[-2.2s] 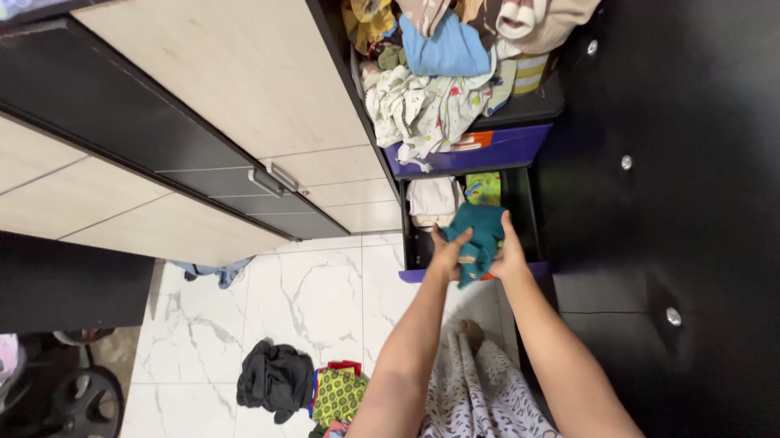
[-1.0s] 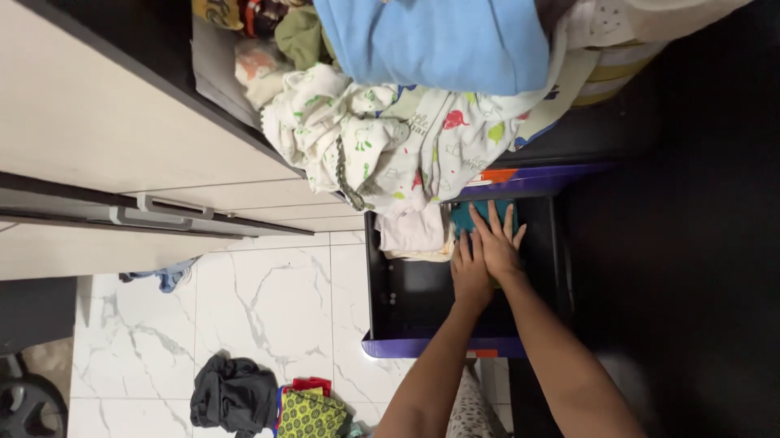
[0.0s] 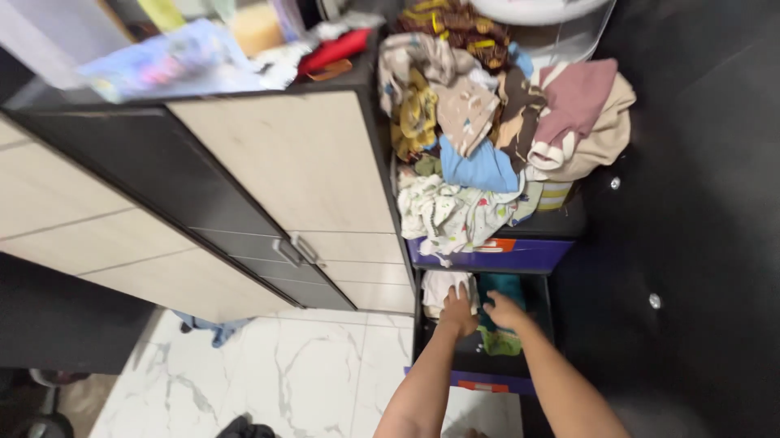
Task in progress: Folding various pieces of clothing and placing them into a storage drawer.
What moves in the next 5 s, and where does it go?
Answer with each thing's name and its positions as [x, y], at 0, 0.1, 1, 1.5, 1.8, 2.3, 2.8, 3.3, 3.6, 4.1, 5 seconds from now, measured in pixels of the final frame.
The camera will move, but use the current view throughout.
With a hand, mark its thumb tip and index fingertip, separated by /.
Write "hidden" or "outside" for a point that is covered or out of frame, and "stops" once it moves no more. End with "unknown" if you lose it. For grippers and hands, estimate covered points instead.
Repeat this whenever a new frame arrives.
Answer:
teal garment: [501, 296] [506, 343] stops
beige patterned baby shirt: [461, 107] [461, 107] [461, 49] [451, 39] [474, 15] [478, 139] [467, 277] [466, 306] [478, 304] [474, 340] [469, 338]
left hand: [479, 320]/[459, 281] [480, 309]/[460, 270] [432, 167]/[412, 136] [448, 126]/[428, 106] [455, 89]/[423, 72] [483, 126]/[475, 98] [444, 250]/[451, 233] [491, 299]/[482, 277] [478, 307]/[477, 280] [483, 332]/[485, 289] [457, 304]/[479, 305]
right hand: [482, 303]/[487, 289] [481, 286]/[485, 273] [417, 74]/[403, 47] outside unknown

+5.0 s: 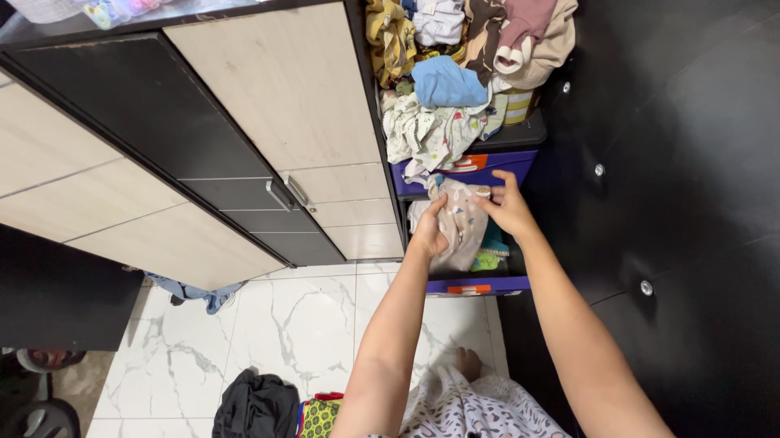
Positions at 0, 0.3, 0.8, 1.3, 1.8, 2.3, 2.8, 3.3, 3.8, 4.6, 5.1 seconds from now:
beige patterned baby shirt: [457, 221] [455, 234] [472, 210] [493, 240] [484, 212] [478, 196] [482, 196] [493, 209] stops
brown bear-print garment: [483, 34] [483, 34] [483, 34] [483, 34] [483, 34] [483, 34] [483, 34] [483, 34] [483, 34] [483, 34] outside
light blue pants: [448, 83] [448, 83] [448, 83] [448, 83] [448, 83] [448, 83] [448, 83] [448, 83] [458, 30] [456, 122] [458, 125]
left hand: [445, 195]/[462, 194] [458, 201]/[463, 207] [453, 211]/[468, 214] [471, 242]/[478, 259] [473, 223]/[461, 216] [470, 221]/[462, 205] [473, 222]/[462, 216] [475, 123]/[484, 120] [429, 88]/[455, 91] [443, 70]/[444, 60] [463, 84]/[453, 72]
right hand: [477, 197]/[488, 177] [475, 217]/[488, 185] [497, 215]/[495, 224] [493, 251]/[495, 246] [489, 237]/[483, 231] [467, 220]/[474, 199] [471, 230]/[473, 212] [483, 76]/[498, 39] [470, 34]/[479, 14] [481, 121]/[475, 94] [479, 46]/[482, 16]

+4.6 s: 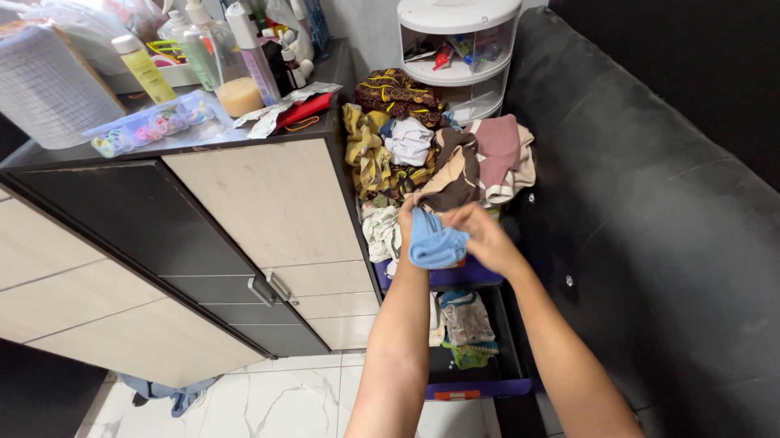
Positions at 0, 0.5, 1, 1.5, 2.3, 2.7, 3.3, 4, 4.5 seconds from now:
brown bear-print garment: [448, 173] [448, 160] [443, 131] [431, 252] [439, 365] [447, 352] [459, 314] [454, 337] [454, 337]
light blue pants: [435, 240] [438, 239] [438, 217] [431, 237] [431, 237] [431, 237] [431, 237] [431, 237] [441, 220]
left hand: [423, 198]/[425, 190] [439, 211]/[431, 200] [424, 204]/[422, 211] [409, 246]/[436, 238] [420, 362]/[438, 370] [447, 366]/[438, 352] [444, 329]/[431, 315] [442, 312]/[429, 308] [421, 229]/[422, 220]
right hand: [454, 248]/[448, 229] [450, 190]/[451, 170] [456, 119]/[467, 95] [439, 290]/[435, 265] [449, 366]/[457, 359] [453, 364]/[472, 339] [443, 329]/[441, 310] [451, 292]/[453, 288] [444, 221]/[460, 216]

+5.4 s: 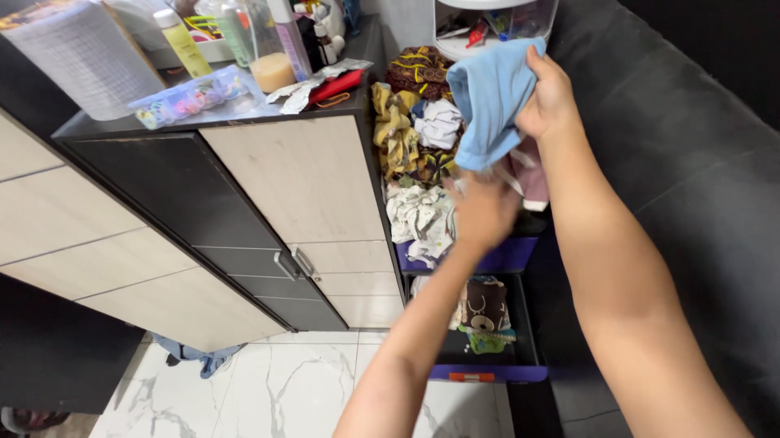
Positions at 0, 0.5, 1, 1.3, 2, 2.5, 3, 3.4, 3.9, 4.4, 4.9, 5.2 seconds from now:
light blue pants: [494, 100] [530, 72] [534, 74] [511, 80] [428, 262] [426, 291] [447, 300] [427, 313] [450, 351] [466, 311] [465, 297] [462, 306]
mauve garment with white trim: [529, 173] [480, 155] [471, 137] [471, 155] [451, 176] stops
left hand: [506, 204]/[501, 179] [513, 203]/[504, 168] [493, 156]/[484, 143] [488, 131]/[497, 138] [421, 247]/[410, 233] [421, 263]/[398, 247] [410, 285]/[438, 287] [380, 301]/[434, 296] [444, 347]/[446, 346] [458, 323]/[442, 306] [456, 325]/[449, 304] [452, 327]/[439, 298]
right hand: [531, 48]/[512, 45] outside outside outside [451, 244]/[461, 222] [430, 284]/[433, 257] [451, 269]/[440, 256] [454, 313]/[432, 304] [465, 350]/[467, 343] [470, 318]/[487, 310] [453, 313]/[453, 291] [452, 306]/[455, 293]

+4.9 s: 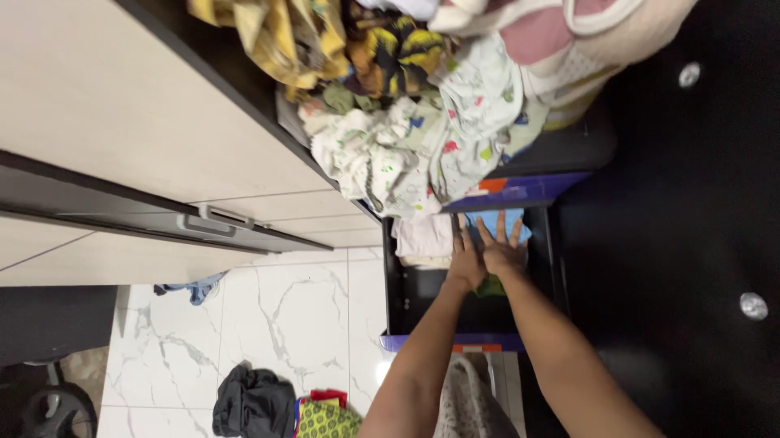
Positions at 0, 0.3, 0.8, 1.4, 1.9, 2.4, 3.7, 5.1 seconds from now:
light blue pants: [497, 229] [495, 244] [516, 269] stops
mauve garment with white trim: [536, 24] [536, 24] outside [493, 69] [471, 249] [495, 263] [511, 236] [505, 269]
yellow printed baby shirt: [283, 36] [283, 36] [283, 36] [283, 36] [283, 36] [283, 36] [283, 36] [355, 44]
left hand: [483, 258]/[474, 234] [479, 269]/[460, 230] [548, 220]/[529, 192] [472, 142]/[489, 123] [477, 266]/[466, 238] [495, 275]/[483, 263] [473, 245]/[469, 227] [237, 199]/[314, 157]
right hand: [480, 247]/[479, 218] [480, 240]/[482, 220] outside outside [500, 239]/[498, 231] [517, 268]/[528, 251] [479, 240]/[477, 224] [376, 76]/[395, 40]

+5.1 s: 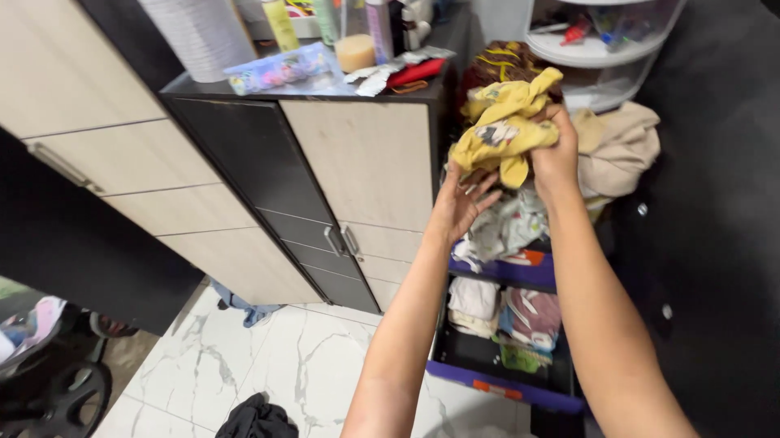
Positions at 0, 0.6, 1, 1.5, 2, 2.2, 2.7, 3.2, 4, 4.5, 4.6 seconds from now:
yellow printed baby shirt: [506, 128] [532, 251] [517, 300] [532, 315] [524, 320] [539, 314] [512, 340] [513, 338] [476, 284] [475, 279] [478, 277]
left hand: [453, 165]/[478, 163] [510, 256]/[497, 239] [505, 251]/[517, 255] [506, 270]/[512, 273] [493, 266]/[477, 246] [499, 281]/[478, 268] [502, 322]/[506, 320] [507, 321]/[480, 318] [469, 292]/[456, 287] [472, 309]/[467, 280] [475, 308]/[469, 281]
right hand: [523, 133]/[536, 123] [539, 234]/[538, 222] [539, 262]/[550, 241] [556, 278]/[562, 258] [529, 300]/[536, 282] [539, 287]/[551, 280] [524, 319]/[524, 314] [521, 333]/[521, 328] [475, 303]/[466, 280] [475, 293]/[470, 269] [481, 296]/[477, 276]

